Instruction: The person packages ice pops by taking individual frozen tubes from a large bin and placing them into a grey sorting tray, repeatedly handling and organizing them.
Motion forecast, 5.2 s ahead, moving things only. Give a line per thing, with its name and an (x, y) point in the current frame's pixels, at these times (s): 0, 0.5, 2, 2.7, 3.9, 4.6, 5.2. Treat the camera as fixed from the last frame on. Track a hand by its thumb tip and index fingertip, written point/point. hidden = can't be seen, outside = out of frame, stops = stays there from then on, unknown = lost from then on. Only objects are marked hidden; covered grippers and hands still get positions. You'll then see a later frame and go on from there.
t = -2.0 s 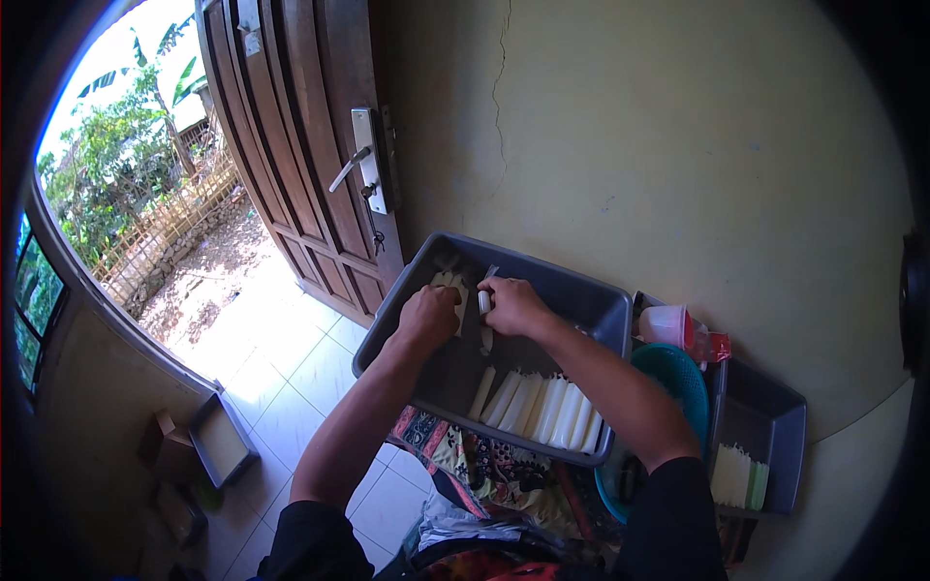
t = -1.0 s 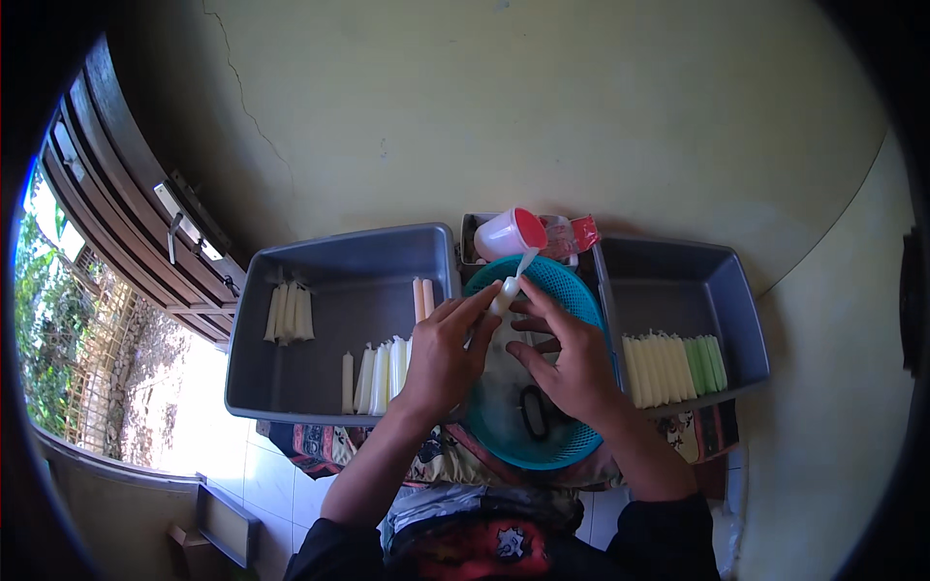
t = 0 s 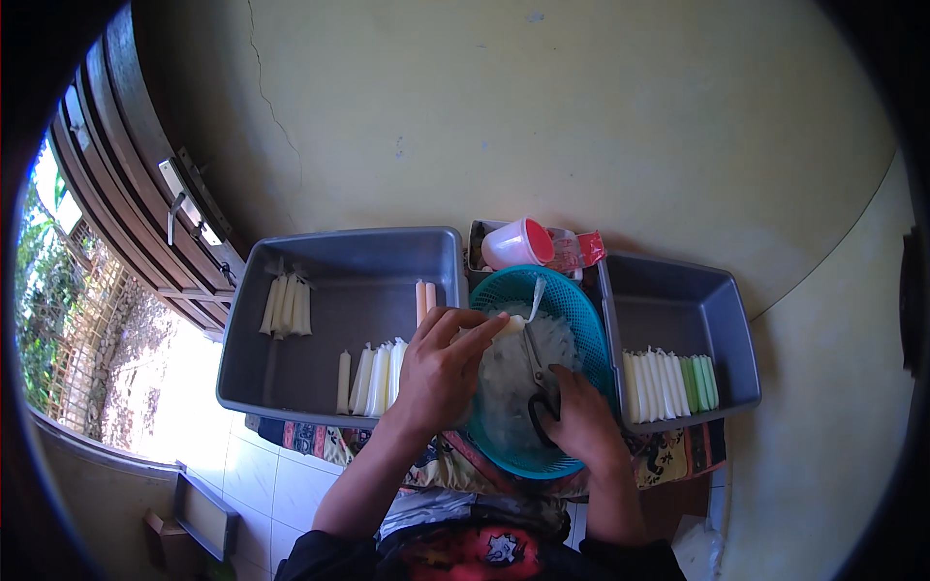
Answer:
black-handled scissors: (539, 381) (555, 392) (545, 390) (544, 386) (525, 413) stops
white ice pop tube: (490, 334) (469, 324) hidden (475, 339) (465, 317) (426, 343) (422, 377)
left hand: (481, 346)/(502, 315) (461, 336)/(483, 311) unknown
right hand: (547, 408)/(557, 367) (550, 433)/(561, 375) (529, 428)/(545, 368) (534, 417)/(547, 371) (500, 344)/(508, 296) (410, 323)/(412, 298) (415, 350)/(409, 336)

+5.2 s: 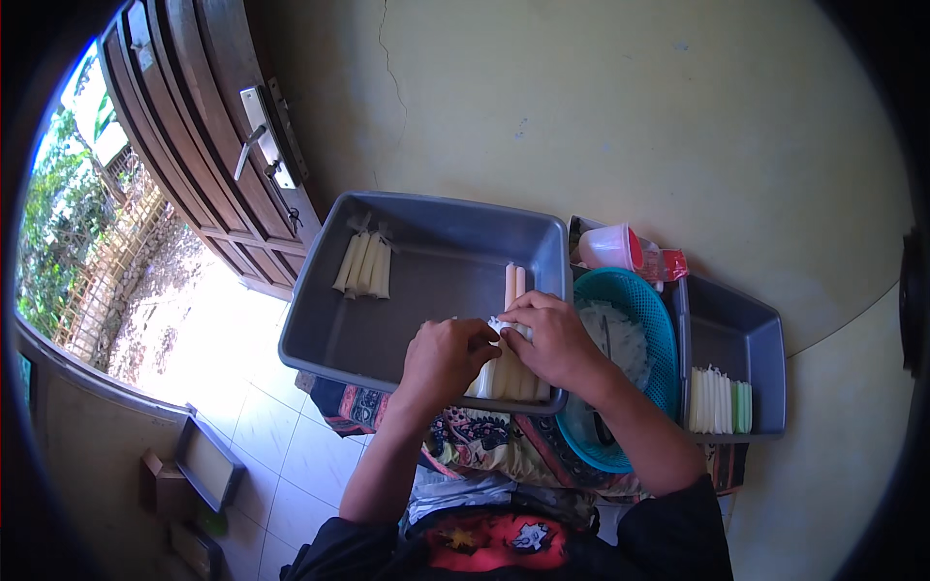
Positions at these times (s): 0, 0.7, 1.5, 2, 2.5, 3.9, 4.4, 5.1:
black-handled scissors: (604, 407) (604, 407) (604, 407) hidden hidden (617, 381) (601, 380) (640, 388)
white ice pop tube: hidden (383, 271) (383, 271) (382, 269) (387, 253) (611, 312) (599, 323) (577, 305)
left hand: (495, 349)/(493, 339) (475, 319)/(477, 308) (362, 271)/(368, 259) (365, 295)/(367, 292) (375, 284)/(376, 274) (562, 327)/(598, 299) (545, 344)/(584, 313) (530, 333)/(563, 298)
right hand: (506, 332)/(501, 316) (504, 318)/(503, 285) (381, 257)/(397, 230) (377, 262)/(391, 234) (384, 256)/(403, 218) (612, 390)/(634, 342) (600, 413)/(610, 373) (625, 424)/(645, 366)

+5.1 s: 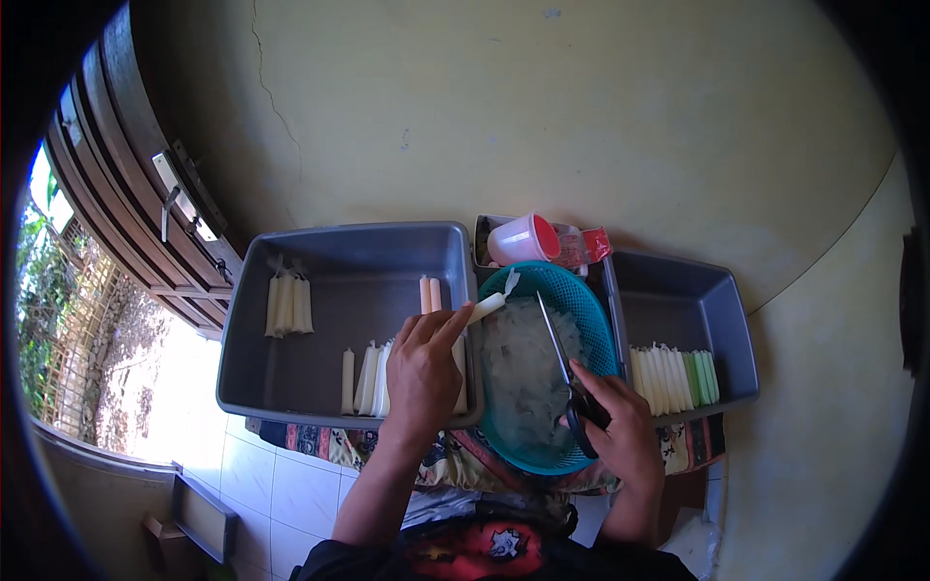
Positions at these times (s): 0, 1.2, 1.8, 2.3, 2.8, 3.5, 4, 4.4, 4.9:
black-handled scissors: (570, 383) (551, 378) (551, 374) (534, 386) (532, 405) stops
white ice pop tube: (474, 312) (488, 330) (484, 328) (480, 320) (409, 316) (403, 370) stops
left hand: (443, 345)/(469, 304) (451, 358)/(486, 321) (447, 355)/(481, 318) (449, 341)/(468, 309) (400, 351)/(394, 315) (403, 386)/(393, 363) (400, 379)/(394, 367) (410, 386)/(392, 368) (391, 369)/(378, 347)
right hand: (565, 422)/(573, 359) (543, 411)/(551, 355) (543, 399)/(553, 350) (537, 415)/(543, 362) (437, 321)/(432, 262) (394, 342)/(401, 328) (394, 339)/(402, 329) (404, 346)/(397, 319) (394, 330)/(388, 301)

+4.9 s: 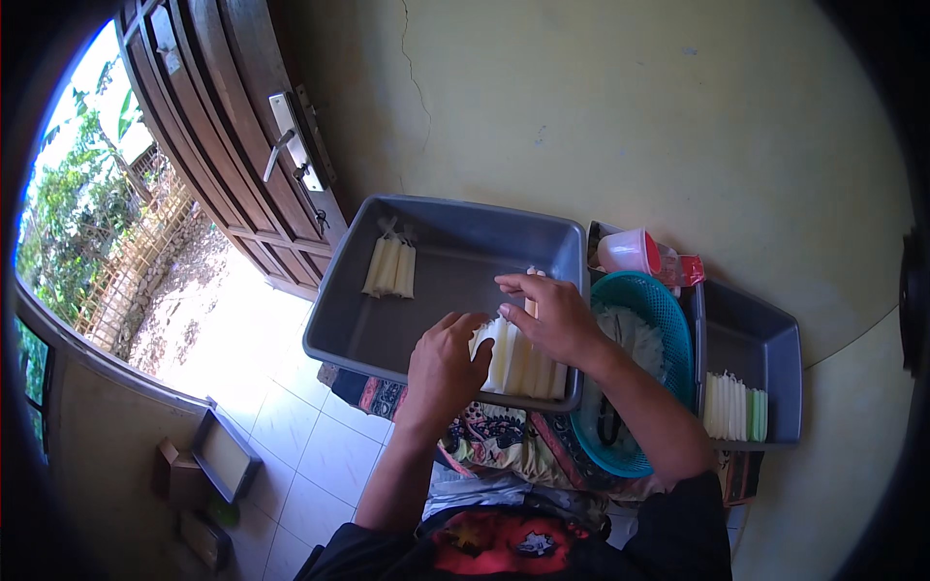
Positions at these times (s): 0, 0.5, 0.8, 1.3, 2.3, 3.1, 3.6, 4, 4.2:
black-handled scissors: (610, 407) (610, 407) (610, 407) (610, 407) (610, 407) (613, 386) (644, 395) (648, 381) (649, 383)
white ice pop tube: (408, 272) (408, 272) (414, 276) (411, 273) (587, 299) (613, 328) (594, 306) (605, 321) (607, 326)
left hand: (491, 347)/(483, 324) (392, 273)/(388, 251) (389, 291)/(389, 285) (393, 287)/(394, 270) (576, 320)/(587, 276) (600, 346)/(621, 312) (582, 327)/(600, 291) (587, 337)/(612, 306) (588, 341)/(616, 311)
right hand: (503, 310)/(500, 282) (411, 254)/(414, 234) (398, 256)/(407, 238) (403, 251)/(412, 237) (607, 300)/(607, 266) (604, 416)/(623, 367) (617, 438)/(649, 367) (618, 415)/(651, 350) (618, 410)/(653, 347)

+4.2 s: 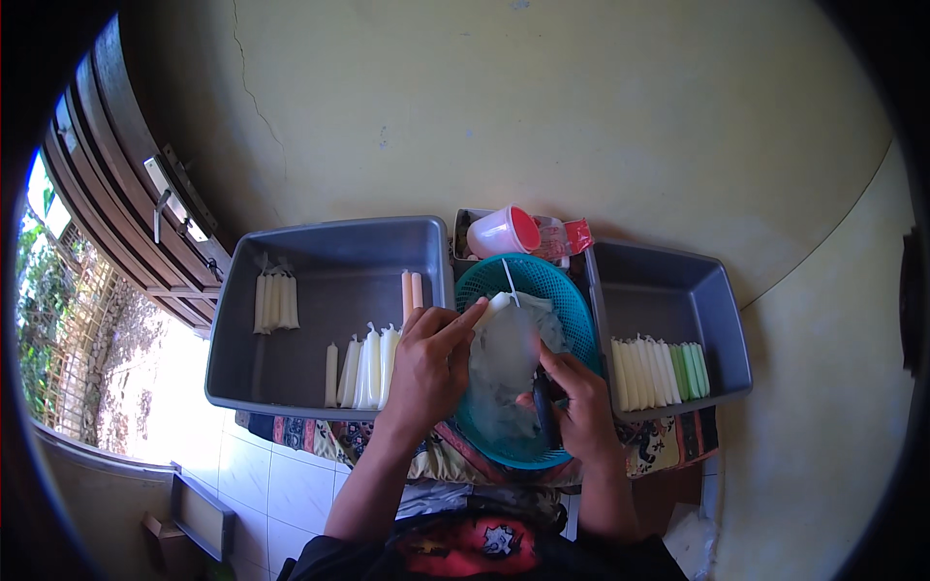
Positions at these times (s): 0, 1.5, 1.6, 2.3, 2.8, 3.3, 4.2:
black-handled scissors: (536, 369) (521, 373) (519, 372) (506, 396) stops
white ice pop tube: (482, 317) (478, 307) (462, 304) (380, 345) (387, 367) (388, 367) (378, 369)
left hand: (463, 337)/(483, 300) (461, 331)/(471, 294) (450, 332)/(454, 295) (384, 360)/(367, 339) (379, 367)/(377, 355) (373, 362)/(374, 352) (261, 293)/(269, 276)
right hand: (514, 401)/(533, 330) (520, 401)/(522, 361) (521, 402)/(523, 361) (367, 317)/(368, 298) (380, 335)/(385, 326) (377, 330)/(384, 328) (290, 273)/(293, 248)

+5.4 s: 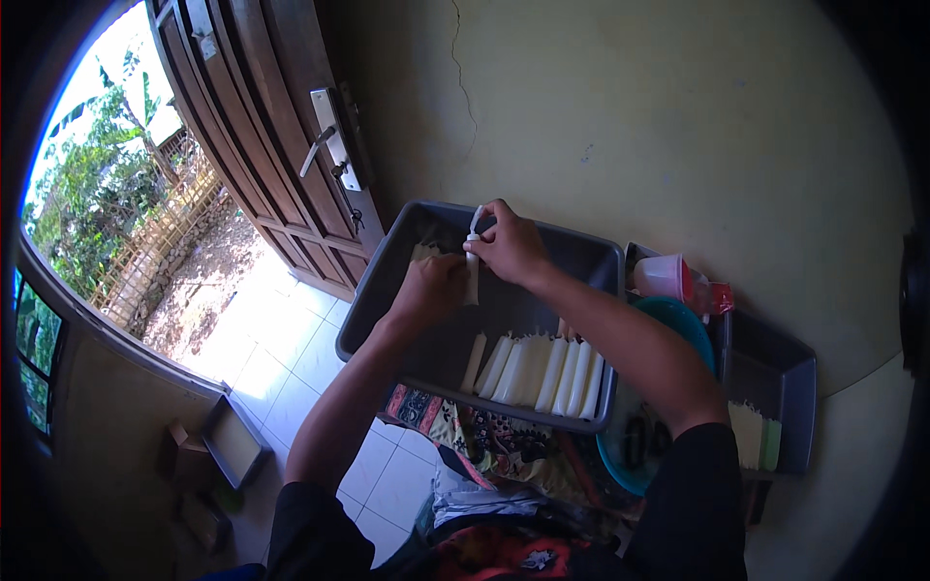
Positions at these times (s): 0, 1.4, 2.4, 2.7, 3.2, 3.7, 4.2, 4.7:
black-handled scissors: (641, 424) (646, 406) (660, 417) (662, 417) (670, 410) stops
white ice pop tube: (472, 267) (631, 342) (615, 325) (614, 329) (627, 346) stops
left hand: (463, 273)/(467, 262) (618, 352)/(633, 328) (606, 339)/(619, 314) (602, 338)/(617, 314) (610, 355)/(631, 335) stops
right hand: (465, 244)/(479, 227) (637, 430)/(648, 396) (645, 450)/(667, 400) (639, 457)/(665, 398) (643, 440)/(667, 385) stops

